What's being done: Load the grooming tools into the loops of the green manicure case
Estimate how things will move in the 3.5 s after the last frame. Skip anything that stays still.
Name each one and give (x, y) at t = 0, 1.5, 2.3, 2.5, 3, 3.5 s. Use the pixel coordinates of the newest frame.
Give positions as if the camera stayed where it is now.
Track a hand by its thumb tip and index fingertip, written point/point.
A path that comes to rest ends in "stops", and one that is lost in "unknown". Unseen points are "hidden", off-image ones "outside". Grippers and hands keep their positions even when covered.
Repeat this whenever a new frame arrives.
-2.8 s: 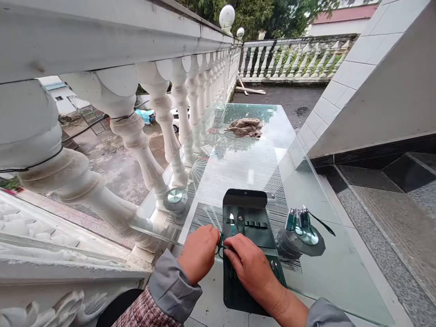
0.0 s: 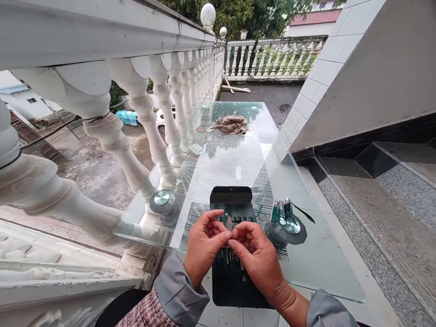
small green and silver nail tool: (228, 223) (270, 206) (260, 206) stops
left hand: (231, 232)/(223, 214) (238, 244)/(241, 232) (241, 245)/(244, 234) (241, 246)/(244, 235) (242, 249)/(245, 238) (242, 250)/(246, 239)
right hand: (229, 240)/(235, 233) (267, 206)/(266, 203) (274, 223)/(266, 215) (275, 221)/(265, 214) (283, 213)/(286, 204) (271, 203)/(276, 195)

